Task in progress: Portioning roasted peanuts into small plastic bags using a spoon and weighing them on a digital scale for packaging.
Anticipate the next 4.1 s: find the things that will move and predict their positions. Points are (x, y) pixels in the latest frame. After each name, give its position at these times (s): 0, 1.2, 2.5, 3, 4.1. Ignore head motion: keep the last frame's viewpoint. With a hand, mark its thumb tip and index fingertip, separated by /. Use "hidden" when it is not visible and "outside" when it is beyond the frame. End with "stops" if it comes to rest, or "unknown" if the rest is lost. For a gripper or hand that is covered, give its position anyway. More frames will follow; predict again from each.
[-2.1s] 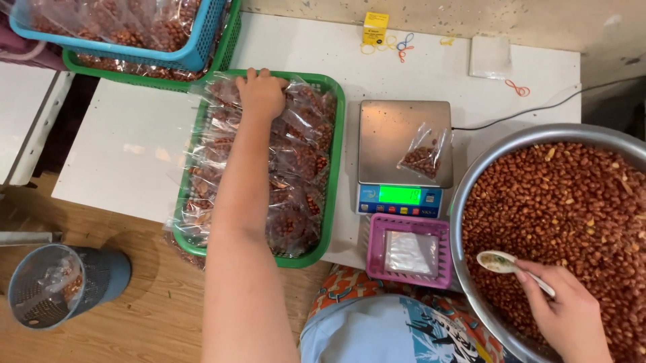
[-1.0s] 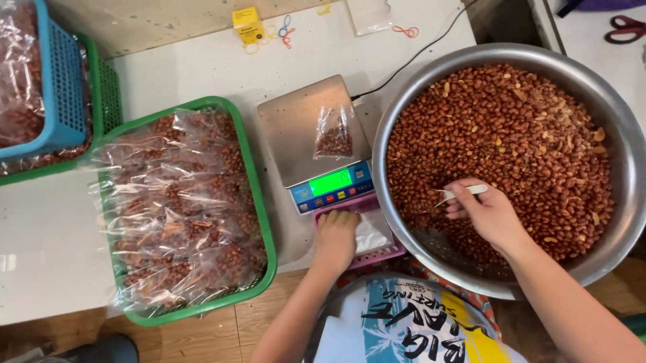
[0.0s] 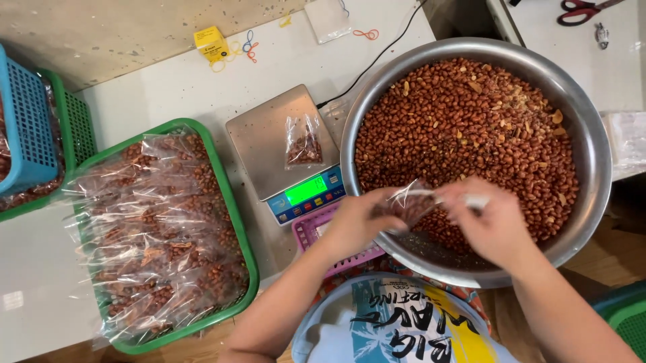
white ceramic spoon: (444, 196) (459, 193) (447, 200) (445, 218) (456, 195)
small clear peanut bag: (304, 143) (70, 172) hidden hidden hidden
small clear peanut bag: (409, 205) (291, 149) stops
left hand: (402, 226)/(406, 197) (97, 168)/(99, 156) (169, 144)/(148, 139) (340, 232)/(335, 219) (366, 214)/(364, 214)
right hand: (450, 200)/(440, 202) (472, 190)/(472, 187) (463, 194)/(464, 193) (437, 205)/(453, 219) (484, 191)/(468, 191)

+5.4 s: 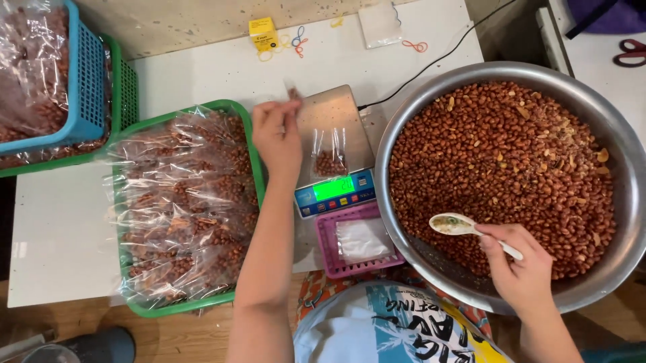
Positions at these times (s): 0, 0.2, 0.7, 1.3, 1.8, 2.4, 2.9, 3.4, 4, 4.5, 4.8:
white ceramic spoon: (470, 228) (458, 234) (465, 252) (478, 255) (474, 261) (489, 248) (442, 231) (445, 232) (451, 234) (446, 233) (439, 235)
small clear peanut bag: (293, 99) (353, 125) (447, 214) (449, 228) (446, 234) (384, 173) (326, 154) stops
small clear peanut bag: (329, 157) (329, 157) (329, 157) (329, 157) (329, 157) (329, 157) (305, 112) (373, 156) (392, 184) stops
left hand: (295, 109)/(295, 102) (340, 132)/(327, 120) (453, 234)/(458, 200) (447, 233)/(461, 223) (450, 231)/(459, 225) (383, 171)/(391, 177) (292, 109)/(286, 102) (361, 165)/(340, 131) (394, 203)/(385, 161) (398, 208)/(393, 173) (398, 207)/(388, 162)
right hand: (486, 237)/(479, 230) (467, 239)/(466, 233) (463, 242)/(454, 224) (471, 246)/(460, 226) (467, 249)/(458, 229) (493, 247)/(491, 211) (447, 233)/(442, 225) (453, 225)/(447, 223) (461, 226)/(455, 229) (454, 227)/(449, 229) (447, 228)/(442, 227)

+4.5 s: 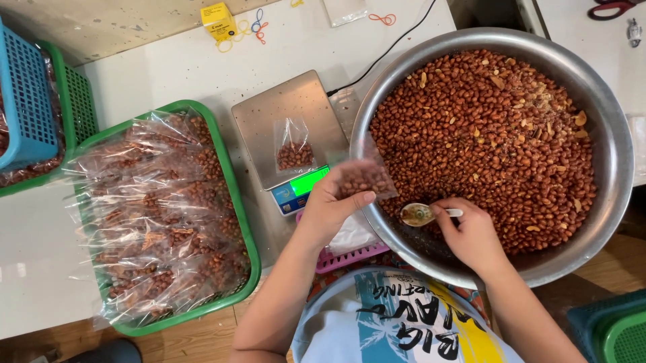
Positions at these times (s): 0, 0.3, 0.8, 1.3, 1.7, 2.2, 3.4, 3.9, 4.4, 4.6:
white ceramic spoon: (429, 214) (422, 216) (425, 206) (445, 211) (443, 214) (495, 186) (441, 200) (474, 196) (428, 205) (429, 193)
small clear peanut bag: (295, 149) (295, 149) (295, 149) (295, 149) (295, 149) (295, 149) (82, 182) (81, 192) (89, 198) (89, 198)
small clear peanut bag: (364, 175) (364, 177) (362, 175) (378, 179) (369, 179) (409, 203) (283, 146) stops
left hand: (375, 197)/(366, 160) (374, 196)/(360, 149) (371, 196)/(360, 158) (385, 203)/(379, 163) (375, 202)/(368, 164) (405, 229)/(410, 184) (80, 198)/(82, 180) (94, 182)/(58, 182) (341, 222)/(341, 213) (352, 232)/(345, 214)
right hand: (436, 207)/(432, 209) (429, 208)/(424, 207) (436, 202)/(430, 199) (455, 201)/(450, 210) (453, 203)/(450, 212) (507, 203)/(498, 197) (447, 203)/(449, 195) (471, 196)/(483, 193) (427, 193)/(435, 214) (428, 186)/(422, 190)

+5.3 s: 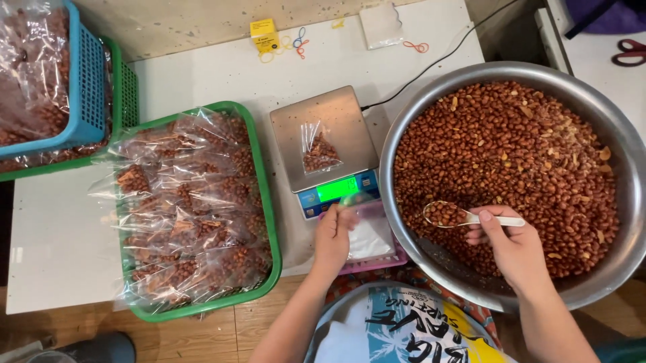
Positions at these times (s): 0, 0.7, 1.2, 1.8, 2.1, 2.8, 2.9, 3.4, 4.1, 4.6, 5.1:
white ceramic spoon: (467, 217) (480, 215) (529, 204) (493, 216) (479, 215) (457, 234) (448, 225) (464, 210) (493, 212) (478, 218) (493, 227)
small clear peanut bag: (319, 150) (319, 150) (319, 150) (223, 121) (136, 170) (143, 178) stops
small clear peanut bag: (353, 205) (413, 221) (429, 205) (323, 155) stops
small clear peanut bag: hidden hidden hidden hidden hidden hidden hidden hidden (406, 212) (438, 217) (457, 230)
left hand: (345, 213)/(353, 221) (394, 230)/(396, 227) (430, 203)/(438, 195) (216, 149)/(222, 122) (143, 175)/(144, 172) (362, 238)/(359, 227) (363, 235)/(359, 227) (355, 240)/(362, 224) (391, 220)/(393, 224) (414, 219)/(418, 216) (445, 218)/(455, 218)
right hand: (485, 214)/(472, 214) (501, 212)/(486, 210) (541, 237)/(534, 222) (506, 215)/(505, 211) (485, 213)/(489, 208) (455, 221)/(471, 238) (446, 213)/(453, 224) (482, 206)/(468, 205) (517, 212)/(501, 208) (487, 219)/(477, 215) (503, 223)/(492, 223)

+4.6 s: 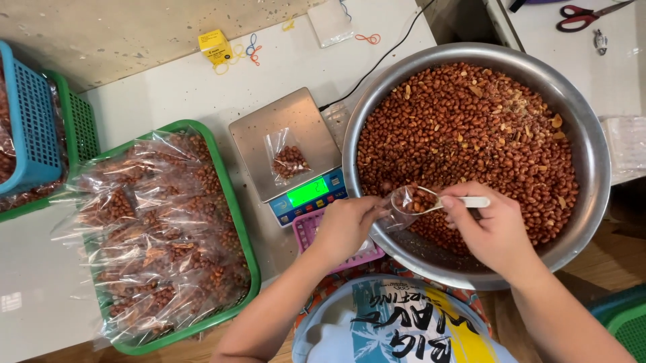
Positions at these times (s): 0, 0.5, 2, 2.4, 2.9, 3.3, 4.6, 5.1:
white ceramic spoon: (440, 202) (457, 208) (476, 210) (465, 205) (418, 221) (443, 238) (441, 249) (441, 248)
small clear peanut bag: (288, 158) (288, 158) (288, 158) (288, 158) (270, 112) (411, 205) (420, 217) (419, 216)
small clear peanut bag: (402, 207) (421, 217) (431, 216) (276, 145) (283, 155) stops
left hand: (382, 211)/(387, 207) (412, 206)/(423, 204) (444, 232)/(442, 192) (285, 140)/(287, 143) (262, 127)/(221, 108) (418, 218)/(412, 181) (417, 233)/(423, 190) (419, 226)/(416, 183)
right hand: (448, 202)/(440, 199) (466, 203)/(456, 204) (487, 235)/(476, 225) (478, 219)/(472, 215) (424, 228)/(420, 222) (444, 233)/(441, 218) (442, 240)/(427, 234) (443, 239)/(427, 230)

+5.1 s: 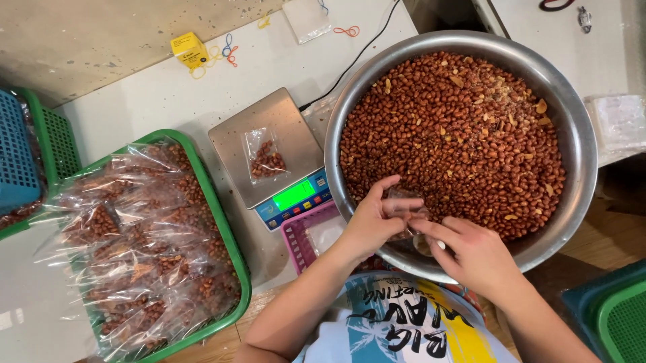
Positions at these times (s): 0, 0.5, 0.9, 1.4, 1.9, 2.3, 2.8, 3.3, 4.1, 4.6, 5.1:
white ceramic spoon: (429, 243) (448, 236) (439, 240) (448, 226) (411, 214) (409, 215) (450, 210) (460, 205) (461, 201) (443, 194) (453, 191)
small clear peanut bag: (406, 212) (405, 216) (409, 222) (336, 187) (267, 165) (267, 165) (267, 165) (267, 165) (169, 165) (94, 223) (83, 207)
small clear peanut bag: (265, 157) (265, 157) (265, 157) (265, 157) (219, 125) (281, 153) (357, 184) (406, 219) (271, 156) stops
left hand: (406, 222)/(401, 178) (405, 201)/(419, 192) (408, 203)/(420, 208) (331, 180)/(342, 181) (225, 134)/(222, 125) (265, 160)/(258, 152) (369, 214)/(358, 173) (415, 243)/(408, 191) (165, 186)/(166, 165) (107, 233)/(85, 217) (128, 205)/(84, 206)
right hand: (431, 235)/(414, 226) (438, 232)/(419, 209) (434, 239)/(413, 207) (453, 223)/(451, 184) (415, 216)/(409, 209) (419, 211)/(413, 208) (466, 204)/(454, 202) (471, 229)/(469, 217) (471, 201)/(470, 194) (449, 193)/(451, 184) (451, 192)/(453, 194)

